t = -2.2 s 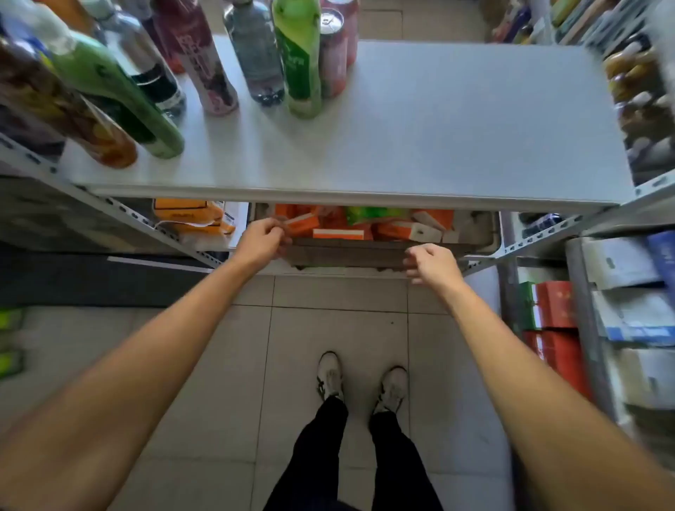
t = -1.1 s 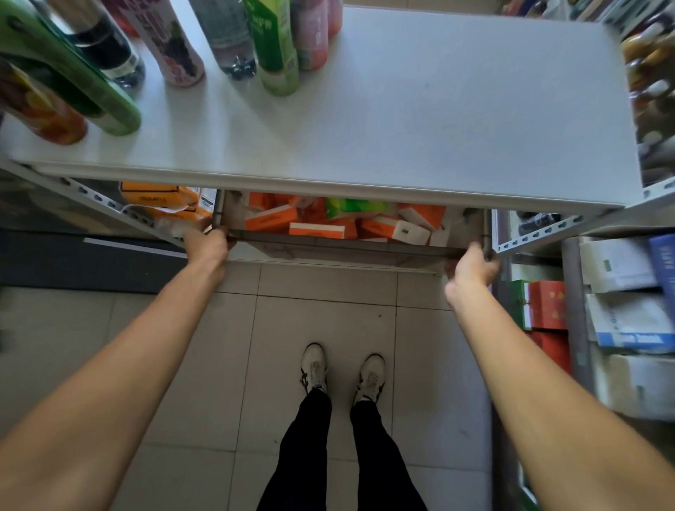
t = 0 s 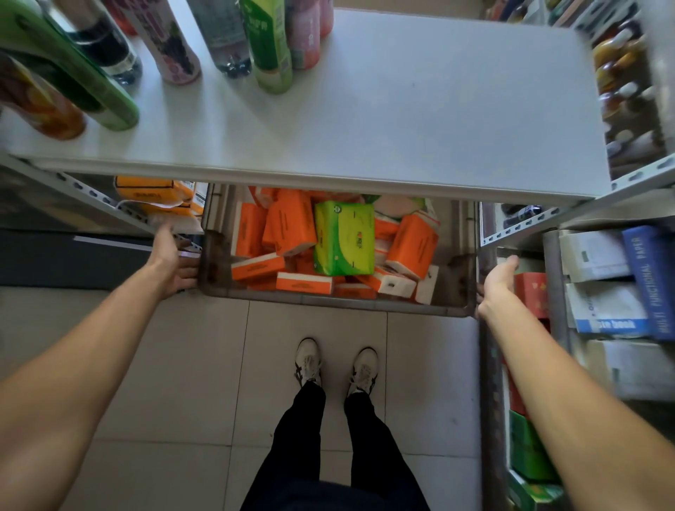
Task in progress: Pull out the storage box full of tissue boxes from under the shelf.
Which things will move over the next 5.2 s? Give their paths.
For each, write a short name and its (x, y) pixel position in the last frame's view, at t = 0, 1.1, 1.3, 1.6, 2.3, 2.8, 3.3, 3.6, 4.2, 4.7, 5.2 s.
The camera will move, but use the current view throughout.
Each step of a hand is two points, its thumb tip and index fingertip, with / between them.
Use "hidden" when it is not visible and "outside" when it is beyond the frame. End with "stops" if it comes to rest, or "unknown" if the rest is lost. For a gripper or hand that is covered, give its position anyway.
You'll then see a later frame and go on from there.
translucent gray storage box: (341, 248) (339, 275) (338, 279) (340, 278) (337, 299) (319, 341) (250, 417) (189, 504) outside outside outside
left hand: (176, 217)/(197, 240) (178, 231)/(215, 257) (182, 231)/(211, 247) (175, 227)/(212, 247) (170, 269)/(200, 279) (133, 379)/(166, 364) outside outside outside outside outside
right hand: (520, 252)/(485, 269) (498, 236)/(481, 275) (503, 247)/(470, 269) (525, 248)/(476, 262) (503, 244)/(469, 267) (458, 241)/(434, 266) (327, 253)/(330, 273) (230, 312)/(249, 325) (19, 397)/(80, 410) outside outside

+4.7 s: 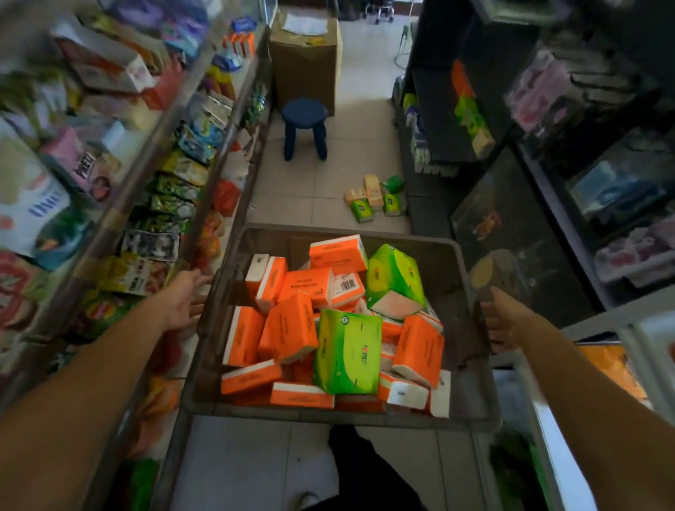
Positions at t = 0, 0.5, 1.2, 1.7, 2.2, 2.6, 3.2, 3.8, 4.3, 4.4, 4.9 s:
translucent gray storage box: (344, 325) (351, 221) (331, 132) (344, 96) (340, 68) (325, 41) (341, 24) outside outside outside (393, 33)
left hand: (201, 272)/(220, 280) (225, 175)/(240, 186) (240, 87)/(252, 95) (261, 58)/(272, 68) (266, 28)/(276, 38) (263, 5)/(272, 8) outside outside outside outside outside
right hand: (486, 289)/(469, 312) (469, 178)/(452, 202) (423, 103)/(415, 121) (418, 65)/(413, 79) (407, 41)/(403, 53) (393, 25)/(384, 36) (401, 10)/(396, 26) outside/(420, 2) outside/(428, 6) outside/(425, 2) (437, 64)/(431, 85)

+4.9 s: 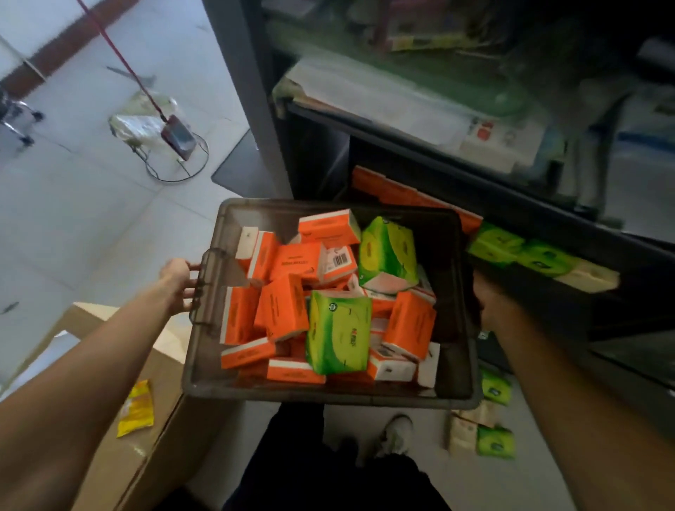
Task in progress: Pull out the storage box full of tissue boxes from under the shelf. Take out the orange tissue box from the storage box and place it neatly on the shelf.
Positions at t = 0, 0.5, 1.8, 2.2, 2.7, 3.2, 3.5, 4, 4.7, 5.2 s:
translucent gray storage box: (334, 302) (369, 346) (370, 351) stops
orange cotton tissue box: (328, 228) (328, 228) (328, 228) (328, 228) (328, 228) (328, 228) (328, 228) (376, 323) (379, 322) (376, 317)
left hand: (188, 270)/(208, 271) (267, 282)/(278, 285) (309, 311)/(315, 319) (317, 309)/(315, 307) (349, 318)/(352, 310) (363, 338)/(368, 337) (371, 329)/(376, 327) (375, 313)/(379, 303) (381, 306)/(384, 288) (374, 296)/(375, 282)
right hand: (468, 271)/(466, 290) (512, 370)/(509, 378) (453, 379)/(445, 384) (451, 375)/(452, 381) (399, 340)/(398, 335) (373, 341)/(375, 336) (385, 329)/(387, 328) (384, 315)/(395, 304) (390, 309)/(396, 307) (386, 309)/(395, 302)

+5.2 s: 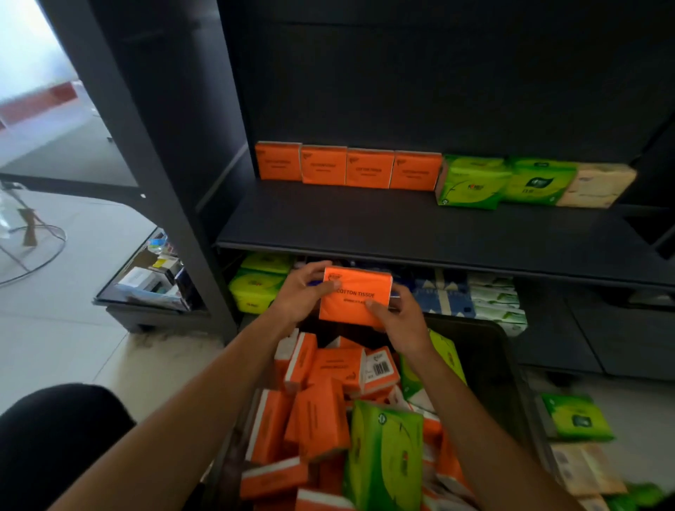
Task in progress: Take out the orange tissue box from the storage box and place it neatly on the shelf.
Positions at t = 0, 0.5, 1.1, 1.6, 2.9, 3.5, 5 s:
orange cotton tissue box: (355, 296) (340, 296) (298, 223) (278, 172) (274, 166) stops
left hand: (339, 284)/(332, 265) (314, 299)/(311, 278) (272, 222)/(272, 207) (261, 188)/(253, 167) (292, 179)/(288, 166) (324, 213)/(334, 211) (323, 363)/(331, 348)
right hand: (367, 300)/(379, 287) (355, 301)/(367, 285) (310, 222)/(319, 215) (289, 173)/(296, 165) (301, 176)/(295, 179) (343, 198)/(334, 210) (343, 355)/(353, 356)

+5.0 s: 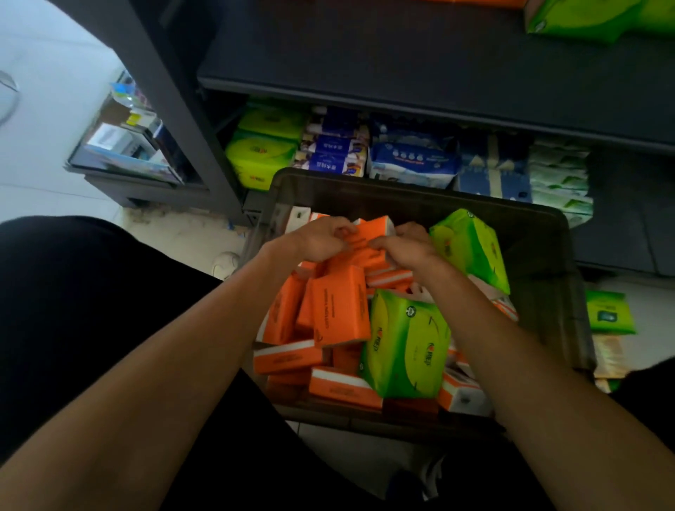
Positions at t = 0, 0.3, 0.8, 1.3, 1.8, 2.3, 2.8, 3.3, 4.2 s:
orange cotton tissue box: (361, 242) (380, 197) (340, 53) outside outside outside outside stops
orange cotton tissue box: (389, 278) (389, 278) (389, 278) (389, 278) (389, 278) (389, 278) (389, 278) (389, 278) (385, 260)
left hand: (346, 248)/(355, 232) (355, 196)/(337, 167) (293, 49)/(291, 13) outside (291, 12)/outside (281, 5)/outside (299, 3)/(308, 9) (379, 132)/(393, 136) (373, 239)/(382, 242)
right hand: (370, 240)/(382, 243) (395, 201)/(411, 175) (368, 50)/(381, 31) outside outside outside outside (415, 144)/(409, 150) (401, 243)/(408, 234)

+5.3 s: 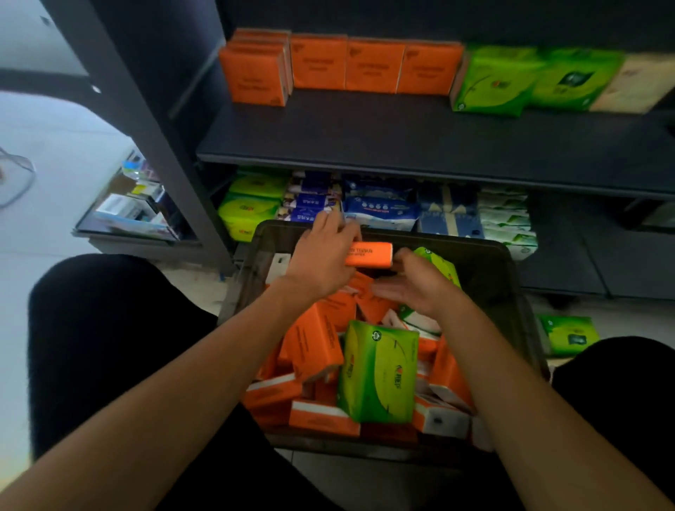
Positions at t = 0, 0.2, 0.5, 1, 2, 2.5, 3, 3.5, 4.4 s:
orange cotton tissue box: (366, 255) (363, 252) (344, 189) (297, 155) (268, 94) (268, 97) (253, 101) stops
left hand: (354, 263)/(356, 235) (345, 267)/(353, 228) (319, 187)/(302, 173) (260, 152)/(251, 135) (254, 109)/(240, 79) (251, 104)/(249, 90) (283, 116)/(295, 114) (340, 213)/(356, 214) (298, 312)/(321, 293)
right hand: (389, 256)/(381, 266) (368, 234)/(363, 242) (364, 195)/(363, 191) (307, 149)/(316, 146) (264, 89)/(273, 78) (270, 94)/(284, 94) (314, 106)/(308, 109) (369, 220)/(365, 231) (315, 305)/(320, 306)

